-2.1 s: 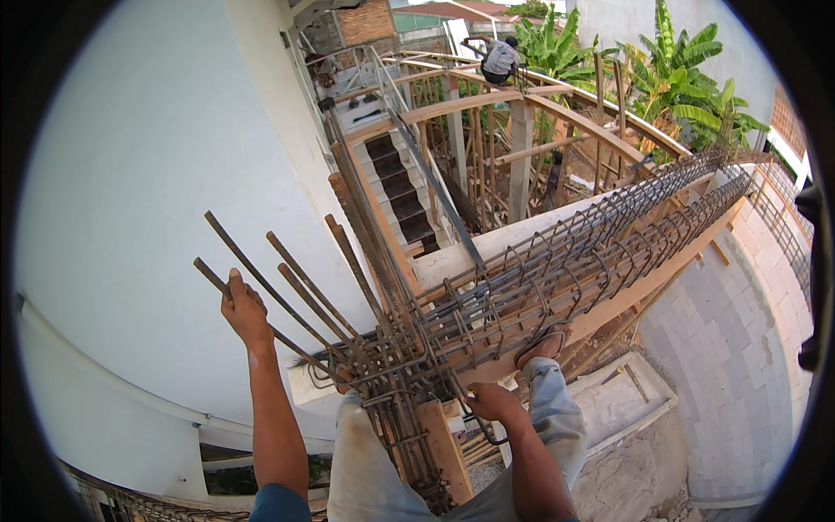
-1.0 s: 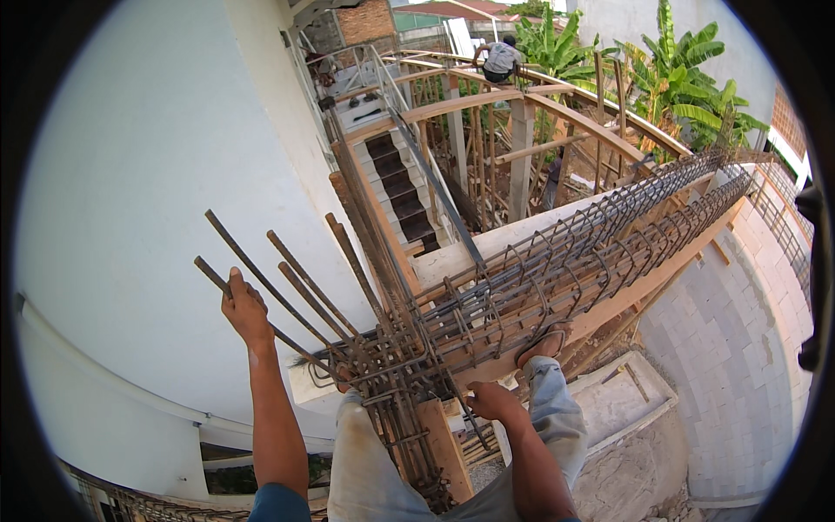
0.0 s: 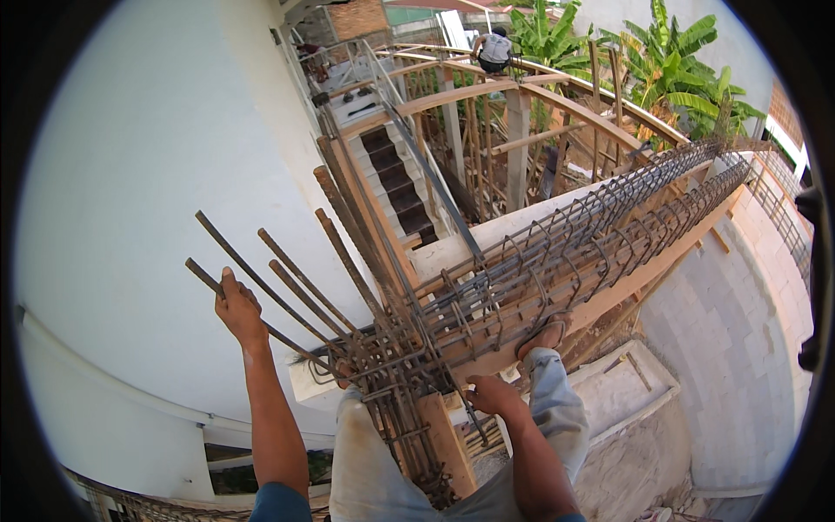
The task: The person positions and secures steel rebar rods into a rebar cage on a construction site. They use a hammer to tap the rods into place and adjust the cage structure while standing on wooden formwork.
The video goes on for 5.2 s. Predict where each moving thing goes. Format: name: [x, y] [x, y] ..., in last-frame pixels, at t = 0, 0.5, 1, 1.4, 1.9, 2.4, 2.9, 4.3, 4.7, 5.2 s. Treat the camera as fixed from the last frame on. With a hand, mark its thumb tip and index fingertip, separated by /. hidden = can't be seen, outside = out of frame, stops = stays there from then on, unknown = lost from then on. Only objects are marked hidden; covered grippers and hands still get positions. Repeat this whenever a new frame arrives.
steel rebar rod with hooked end: [449, 375] [448, 369] [458, 383] [458, 383] [458, 403] [452, 391] [449, 386] [459, 393] [461, 388] [457, 384]
right hand: [468, 394]/[470, 383] [472, 390]/[474, 379] [501, 399]/[502, 416] [482, 412]/[481, 433] [499, 415]/[482, 435] [491, 396]/[469, 412] [491, 390]/[460, 408] [444, 371]/[448, 381] [439, 375]/[446, 381] [443, 385]/[442, 390]

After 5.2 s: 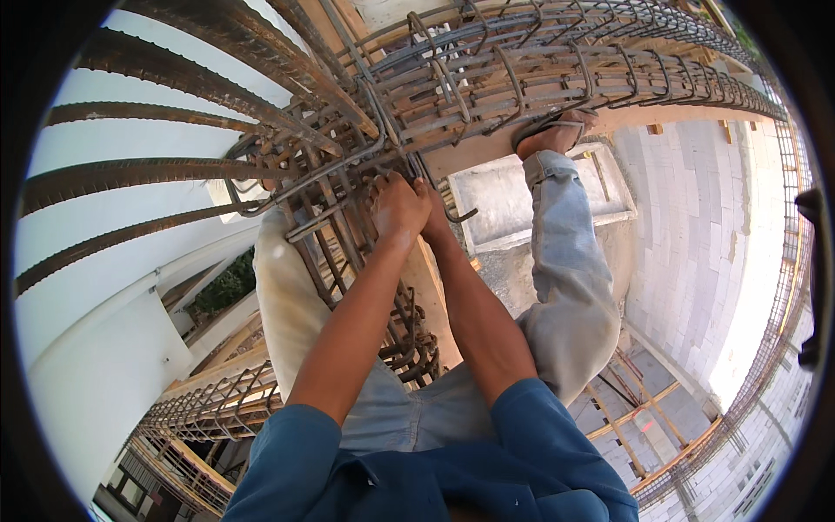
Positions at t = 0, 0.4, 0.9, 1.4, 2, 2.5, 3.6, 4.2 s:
steel rebar rod with hooked end: [428, 183] [430, 181] [423, 170] [433, 196] [429, 200] [429, 207] [442, 206] [432, 189]
left hand: [418, 181]/[398, 177] [431, 172]/[415, 180] [423, 171]/[415, 187] [387, 191]/[390, 202] unknown
right hand: [407, 184]/[406, 189] [407, 195]/[409, 192] [440, 162]/[405, 171] [439, 159]/[411, 174] [428, 150]/[406, 174] [429, 166]/[400, 172] [434, 168]/[417, 177] [306, 56]/outside

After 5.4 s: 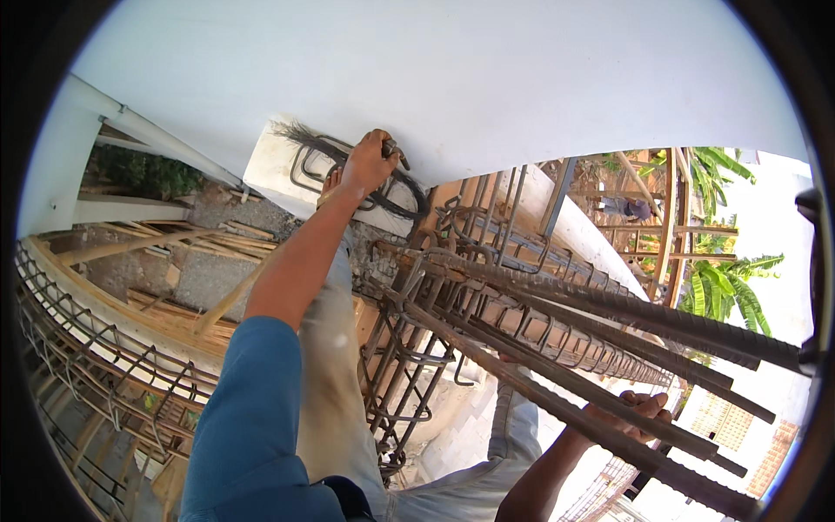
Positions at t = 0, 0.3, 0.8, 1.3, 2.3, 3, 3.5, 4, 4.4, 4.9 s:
steel pincers with black and yellow handles: [394, 154] [332, 180] [464, 455] [428, 375] [433, 392] [444, 377] [434, 395] [443, 364] [444, 371] [454, 350]
left hand: [395, 153]/[382, 139] [355, 169]/[331, 140] [501, 455]/[491, 435] [443, 378]/[423, 383] [444, 396]/[430, 389] [457, 387]/[444, 379] [443, 392]/[431, 388] [452, 382]/[440, 381] [456, 378]/[443, 373] [463, 361]/[452, 362]
right hand: [665, 401]/[658, 398] [648, 386]/[660, 379] [433, 471]/[446, 441] [414, 401]/[422, 402] [424, 414]/[433, 414] [425, 403]/[435, 405] [427, 413]/[437, 415] [429, 400]/[439, 403] [430, 400]/[441, 403] [437, 381]/[448, 383]

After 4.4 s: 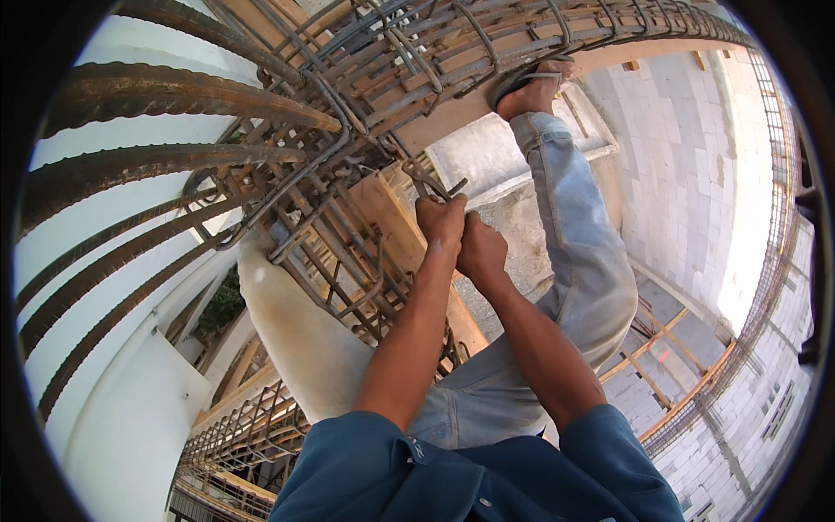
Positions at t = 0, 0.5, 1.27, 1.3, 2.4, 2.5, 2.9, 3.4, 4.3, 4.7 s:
steel pincers with black and yellow handles: [437, 196] [420, 167] [414, 193] [412, 193] [416, 179] [413, 194] [360, 231] [365, 231] [300, 251] [253, 247]
left hand: [458, 190]/[442, 198] [446, 167]/[436, 180] [444, 183]/[432, 194] [441, 181]/[430, 192] [445, 182]/[433, 193] [438, 180]/[424, 188] [389, 244]/[377, 221] [386, 228]/[372, 216] [322, 232]/[305, 226] [265, 222]/[250, 225]
right hand: [453, 238]/[472, 230] [436, 213]/[458, 203] [438, 230]/[456, 220] [435, 227]/[452, 216] [428, 221]/[451, 211] [427, 234]/[449, 219] [385, 152]/[391, 138] [383, 156]/[389, 146] [407, 162]/[400, 186] [444, 158]/[421, 173]

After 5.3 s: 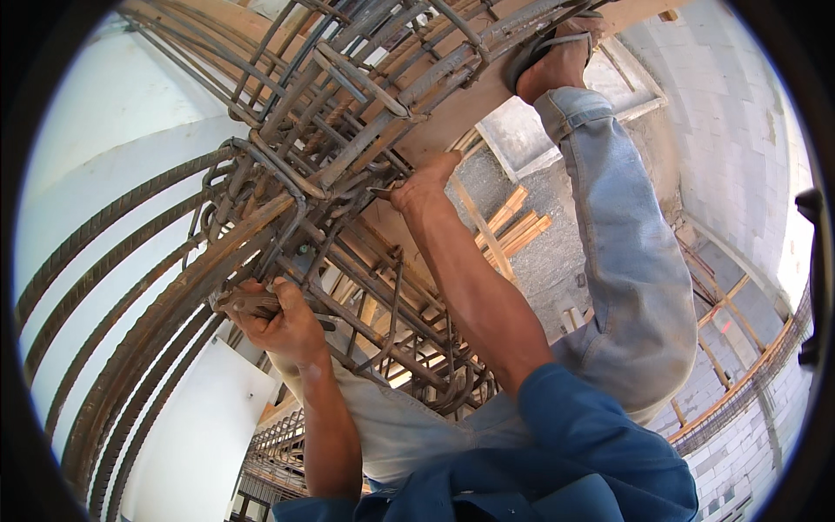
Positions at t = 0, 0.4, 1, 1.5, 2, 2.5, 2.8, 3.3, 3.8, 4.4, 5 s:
steel pincers with black and yellow handles: [267, 305] [264, 300] [274, 291] [266, 244] [385, 424] [624, 428] [615, 422] [547, 388] [587, 337] [648, 345] hidden
left hand: [274, 284]/[253, 281] [276, 278]/[251, 275] [291, 275]/[259, 270] [285, 237]/[259, 245] [377, 425]/[340, 373] unknown
right hand: [459, 148]/[421, 167] [446, 133]/[410, 164] [377, 168]/[401, 157] [504, 155]/[468, 154] [399, 467]/[391, 429] [614, 446]/[596, 414] [587, 445]/[583, 405] [529, 407]/[531, 394] [565, 355]/[564, 344] [610, 372]/[607, 342] unknown

